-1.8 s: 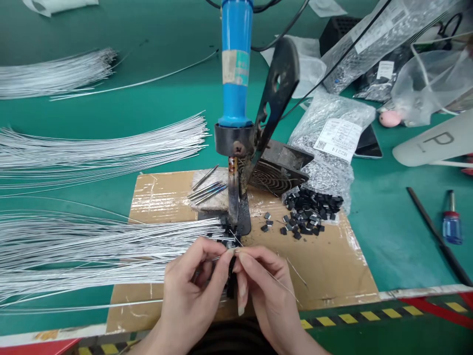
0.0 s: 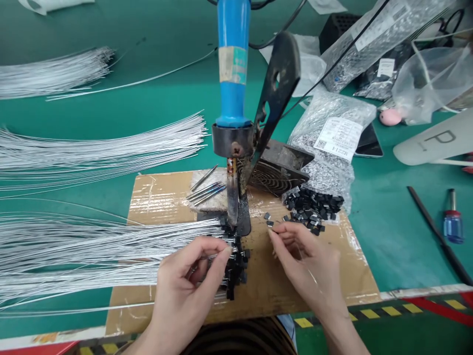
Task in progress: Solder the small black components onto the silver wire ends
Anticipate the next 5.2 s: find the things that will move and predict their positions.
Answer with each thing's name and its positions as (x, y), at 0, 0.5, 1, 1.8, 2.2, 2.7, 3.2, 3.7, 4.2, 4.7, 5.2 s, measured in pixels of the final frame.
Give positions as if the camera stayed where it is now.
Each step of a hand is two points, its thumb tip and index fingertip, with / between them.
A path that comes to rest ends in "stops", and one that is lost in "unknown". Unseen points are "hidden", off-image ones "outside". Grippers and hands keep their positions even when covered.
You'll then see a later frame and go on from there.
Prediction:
thin solder wire: (307, 270) (292, 273) (280, 275) (280, 282) (280, 285) (287, 271) (283, 273) (282, 274) (282, 275) (281, 276) (279, 280)
pair of silver-white wires: (111, 263) (111, 264) (111, 263) (111, 261) (112, 257) (114, 253) (117, 248) (114, 248) (112, 249) stops
small black component: (270, 226) (249, 247) (236, 253) (236, 240) (233, 231) (232, 229) stops
left hand: (222, 251)/(226, 255) (225, 252)/(227, 258) (231, 255)/(231, 265) (229, 246)/(229, 257) (232, 236)/(229, 248) (228, 233)/(225, 241) (227, 230)/(226, 239) stops
right hand: (272, 233)/(273, 234) (253, 243)/(249, 244) (241, 254)/(236, 251) (271, 250)/(261, 234) (262, 251)/(260, 249) (259, 238)/(261, 255) (254, 243)/(261, 259) (254, 243)/(261, 260) (253, 243)/(260, 262) (253, 244)/(258, 263) (251, 251)/(257, 263)

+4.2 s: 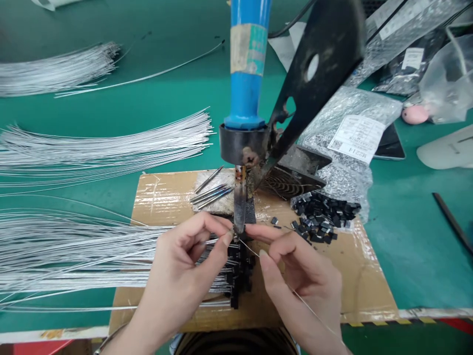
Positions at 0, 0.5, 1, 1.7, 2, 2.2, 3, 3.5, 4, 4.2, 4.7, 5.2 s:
thin solder wire: (293, 292) (292, 293) (290, 298) (290, 299) (290, 300) (291, 302) (292, 304) (292, 304) (291, 306) stops
pair of silver-white wires: (111, 258) (109, 261) (108, 259) (107, 259) (107, 260) (106, 260) (104, 261) (103, 264) (100, 266) (99, 266) (104, 264) (104, 264)
right hand: (260, 253)/(269, 275) (260, 254)/(267, 276) (258, 261)/(265, 277) (257, 263)/(264, 278) (257, 261)/(264, 277) (256, 261)/(263, 275) (256, 261)/(261, 276) (255, 261)/(259, 274) (257, 262)/(260, 277) (254, 261)/(257, 273) (256, 259)/(259, 277) (257, 256)/(258, 272)

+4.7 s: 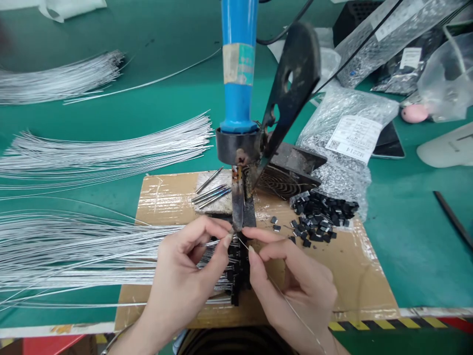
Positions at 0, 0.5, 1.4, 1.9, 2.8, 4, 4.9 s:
thin solder wire: (286, 300) (286, 301) (286, 302) (288, 303) (288, 303) (288, 300) (290, 275)
right hand: (255, 256)/(257, 272) (256, 253)/(256, 268) (255, 253)/(255, 268) (255, 252)/(254, 267) (253, 252)/(255, 267) (253, 252)/(252, 264) (293, 243)/(271, 244)

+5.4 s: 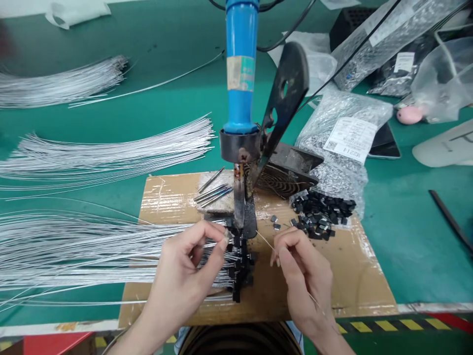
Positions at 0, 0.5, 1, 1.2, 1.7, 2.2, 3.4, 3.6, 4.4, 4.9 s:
thin solder wire: (292, 271) (304, 249) (298, 249) (297, 248) (296, 254) (295, 255) (283, 296) (278, 298) (310, 275) (289, 301)
pair of silver-white wires: hidden hidden hidden hidden (64, 185) (62, 190) (66, 302) (95, 296) (108, 288) (109, 286)
left hand: (223, 240)/(224, 251) (176, 198)/(181, 195) (170, 165)/(172, 167) (160, 161)/(164, 163) (165, 169)/(171, 173) (161, 164)/(168, 167) (198, 271)/(194, 291) (223, 280)/(225, 284) (229, 266)/(224, 284) (231, 269)/(229, 280)
right hand: (282, 245)/(277, 261) (308, 240)/(293, 230) (302, 239)/(282, 242) (300, 237)/(281, 242) (299, 239)/(278, 250) (296, 239)/(277, 253) (242, 282)/(254, 301) (241, 282)/(249, 299) (280, 247)/(281, 267) (239, 275)/(231, 282)

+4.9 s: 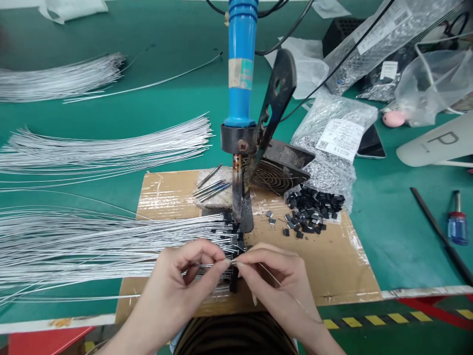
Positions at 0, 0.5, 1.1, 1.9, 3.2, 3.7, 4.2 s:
thin solder wire: (282, 286) (284, 285) (280, 256) (275, 272) (276, 270) stops
pair of silver-white wires: (111, 274) (114, 273) (118, 268) (115, 262) stops
right hand: (236, 265)/(229, 271) (238, 272)/(240, 288) (295, 235)/(256, 256) (239, 260)/(233, 264) (245, 251)/(238, 263) (245, 247)/(236, 262) (244, 248)/(239, 267)

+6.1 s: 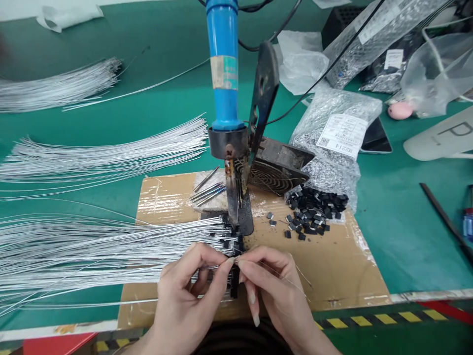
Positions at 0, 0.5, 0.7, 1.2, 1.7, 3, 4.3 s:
thin solder wire: (279, 274) (280, 271) (280, 273) (280, 273) (280, 275) (278, 276) (318, 273)
left hand: (225, 261)/(226, 272) (225, 263)/(225, 273) (225, 262)/(225, 272) (226, 263)/(227, 274) (226, 263)/(227, 276) (229, 260)/(230, 269) (227, 255)/(225, 260)
right hand: (243, 263)/(238, 273) (243, 261)/(239, 277) (244, 259)/(238, 274) (241, 263)/(238, 271) (244, 263)/(242, 279) (249, 256)/(241, 261) (279, 233)/(277, 227)

